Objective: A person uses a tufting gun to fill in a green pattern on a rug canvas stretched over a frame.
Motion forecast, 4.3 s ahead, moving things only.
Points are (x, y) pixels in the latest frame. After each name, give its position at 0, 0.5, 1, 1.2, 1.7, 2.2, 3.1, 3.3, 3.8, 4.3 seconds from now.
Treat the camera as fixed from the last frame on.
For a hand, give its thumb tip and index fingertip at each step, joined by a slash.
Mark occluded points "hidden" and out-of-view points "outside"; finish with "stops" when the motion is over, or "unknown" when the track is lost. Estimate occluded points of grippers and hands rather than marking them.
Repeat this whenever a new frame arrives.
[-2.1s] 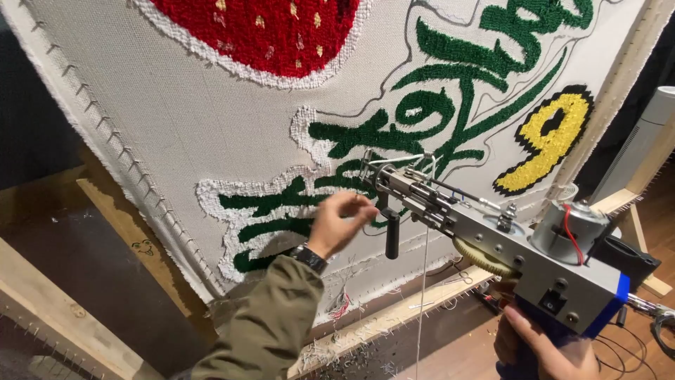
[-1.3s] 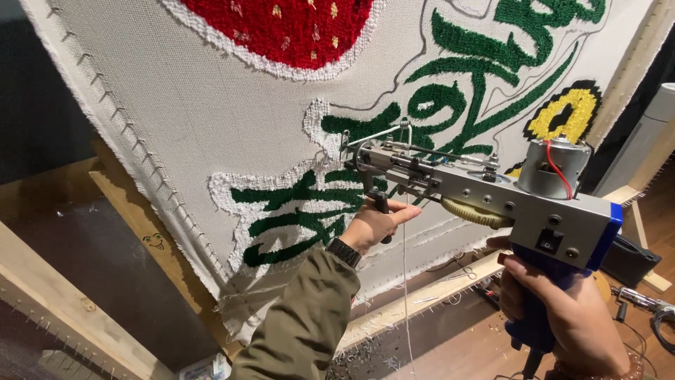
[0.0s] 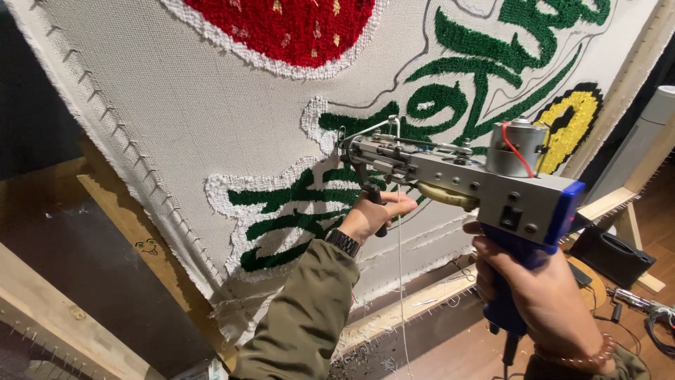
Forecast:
silver and blue tufting gun: (485, 190) (452, 187) (459, 185) (464, 188) (515, 197) (540, 200) (539, 209) (530, 206) (520, 198) (509, 190)
left hand: (414, 202)/(413, 203) (398, 185)/(398, 185) (402, 179)/(404, 172) (405, 183)/(406, 177) (430, 199)/(434, 191) (439, 208)/(426, 178) (452, 219)/(452, 222) (443, 226)/(440, 225) (432, 224)/(422, 229) (429, 203)/(432, 205)
right hand: (480, 246)/(467, 233) (453, 246)/(460, 221) (455, 236)/(446, 222) (455, 232)/(442, 216) (515, 249)/(516, 256) (544, 257)/(542, 266) (548, 270)/(561, 283) (539, 265)/(533, 265) (524, 259)/(514, 254) (511, 247)/(501, 246)

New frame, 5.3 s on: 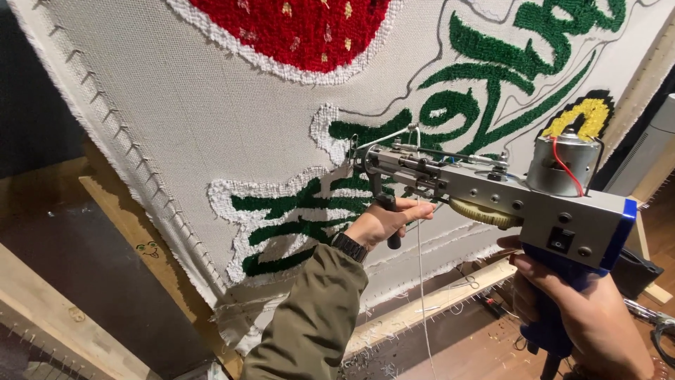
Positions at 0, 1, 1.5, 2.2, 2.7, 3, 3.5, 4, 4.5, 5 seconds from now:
silver and blue tufting gun: (514, 205) (466, 191) (462, 192) (474, 196) (539, 212) (549, 210) (524, 207) (509, 202) (473, 191) (478, 186)
left hand: (430, 206)/(434, 208) (405, 188)/(408, 196) (402, 187)/(404, 189) (411, 186)/(414, 183) (449, 204)/(453, 207) (450, 209)/(456, 208) (439, 218)/(441, 219) (436, 214)/(437, 209) (416, 189)/(418, 189) (416, 182)/(418, 179)
right hand: (516, 260)/(495, 247) (461, 243)/(456, 235) (461, 249)/(448, 233) (468, 246)/(455, 228) (550, 272)/(522, 246) (552, 273)/(526, 258) (525, 267)/(522, 268) (510, 260)/(491, 239) (472, 251)/(459, 235) (477, 242)/(465, 228)

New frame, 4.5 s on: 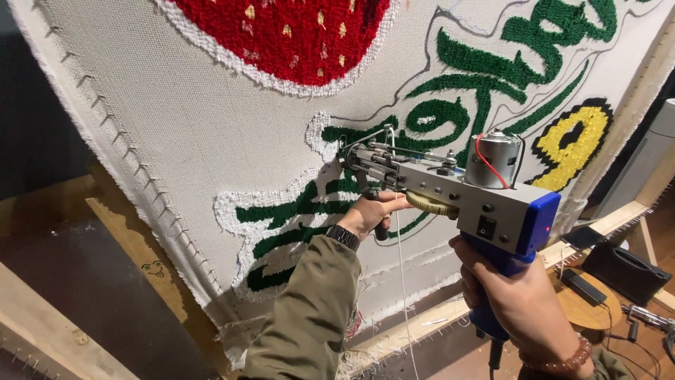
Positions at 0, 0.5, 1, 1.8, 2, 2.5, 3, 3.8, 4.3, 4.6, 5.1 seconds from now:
silver and blue tufting gun: (466, 201) (471, 196) (508, 214) (528, 222) (522, 217) (507, 209) (475, 202) (477, 200) (541, 221) (550, 223) (520, 220)
left hand: (411, 200)/(413, 200) (410, 193)/(412, 190) (431, 212)/(438, 210) (444, 229)/(446, 232) (441, 230)/(441, 232) (432, 229)/(432, 228) (416, 206)/(418, 203) (415, 200)/(417, 194) (449, 217)/(453, 220) (457, 226)/(461, 219) (439, 227)/(438, 232)
right hand: (466, 260)/(453, 245) (471, 251)/(459, 238) (512, 268)/(504, 268) (532, 279)/(512, 269) (526, 279)/(519, 278) (509, 266)/(522, 278) (470, 250)/(459, 245) (469, 247)/(455, 239) (544, 280)/(552, 292) (555, 287)/(571, 308) (524, 275)/(501, 260)

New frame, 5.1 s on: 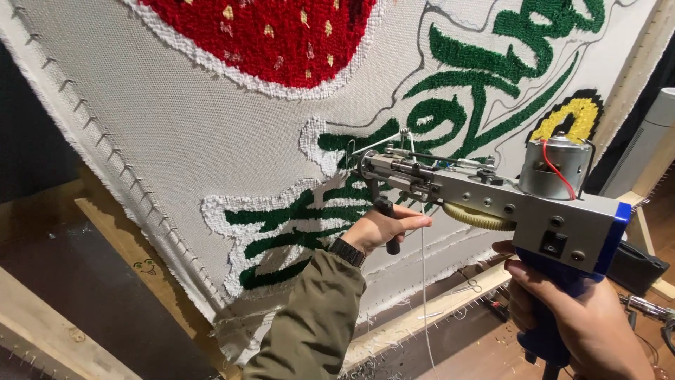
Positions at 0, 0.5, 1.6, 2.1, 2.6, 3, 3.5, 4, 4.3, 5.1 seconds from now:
silver and blue tufting gun: (508, 210) (483, 203) (452, 183) (464, 184) (537, 220) (579, 239) (565, 291) (462, 283) (381, 292) (380, 310)
left hand: (429, 219)/(430, 224) (420, 209)/(422, 206) (383, 198)/(384, 199) (391, 197)/(393, 198) (450, 209)/(460, 208) (478, 229)/(480, 229) (467, 279)/(470, 284) (381, 310)/(390, 312) (329, 317)/(332, 342) (325, 335)/(323, 348)
right hand: (509, 264)/(489, 251) (480, 260)/(466, 240) (425, 231)/(420, 232) (439, 231)/(433, 231) (532, 277)/(548, 314) (587, 297)/(571, 313) (594, 338)/(576, 328) (530, 302)/(504, 270) (427, 199)/(409, 214) (379, 216)/(380, 221)

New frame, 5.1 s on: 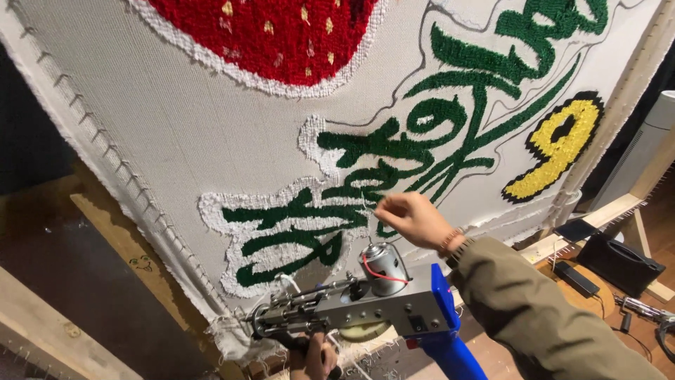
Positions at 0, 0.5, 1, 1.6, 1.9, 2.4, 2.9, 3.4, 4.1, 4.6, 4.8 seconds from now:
silver and blue tufting gun: (374, 308) (433, 300) (492, 315) (508, 329) (523, 326) (534, 332) (525, 322) (502, 278) (483, 255) (450, 242) (434, 239)
left hand: (320, 332)/(318, 345) (355, 316)/(362, 336) (394, 324)/(397, 326) (409, 324)/(411, 329) (422, 318)/(429, 324) (427, 327)/(433, 340) (425, 292)/(416, 288) (421, 253)/(400, 240) (408, 241)/(392, 231) (392, 227)/(381, 223) (383, 222)/(376, 220)
right hand: (375, 215)/(376, 220) (473, 271)/(448, 264) (518, 348)/(519, 365) (532, 361)/(525, 366) (546, 356)/(534, 362) (558, 366)/(545, 371) (536, 374)/(520, 361) (511, 333)/(491, 313) (483, 304)/(485, 305) (449, 292)/(448, 279) (438, 294)/(443, 275)

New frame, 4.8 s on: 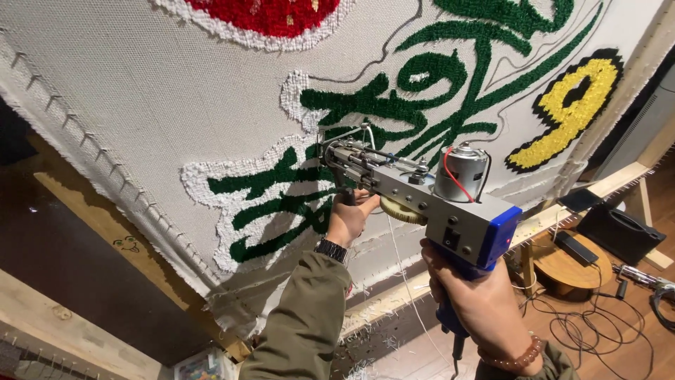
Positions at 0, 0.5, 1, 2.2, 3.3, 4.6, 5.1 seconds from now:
silver and blue tufting gun: (432, 211) (430, 203) (427, 204) (507, 218) (582, 257) (526, 238) (520, 214)
left hand: (378, 194)/(372, 193) (376, 187)/(370, 183) (376, 187)/(373, 184) (422, 205)/(427, 203) (485, 241)/(479, 230) (438, 240)/(432, 245) (426, 218)/(427, 224)
right hand: (435, 268)/(440, 248) (434, 262)/(453, 238) (426, 259)/(429, 237) (503, 268)/(487, 246) (569, 315)/(564, 312) (542, 299)/(529, 289) (522, 269)/(502, 250)

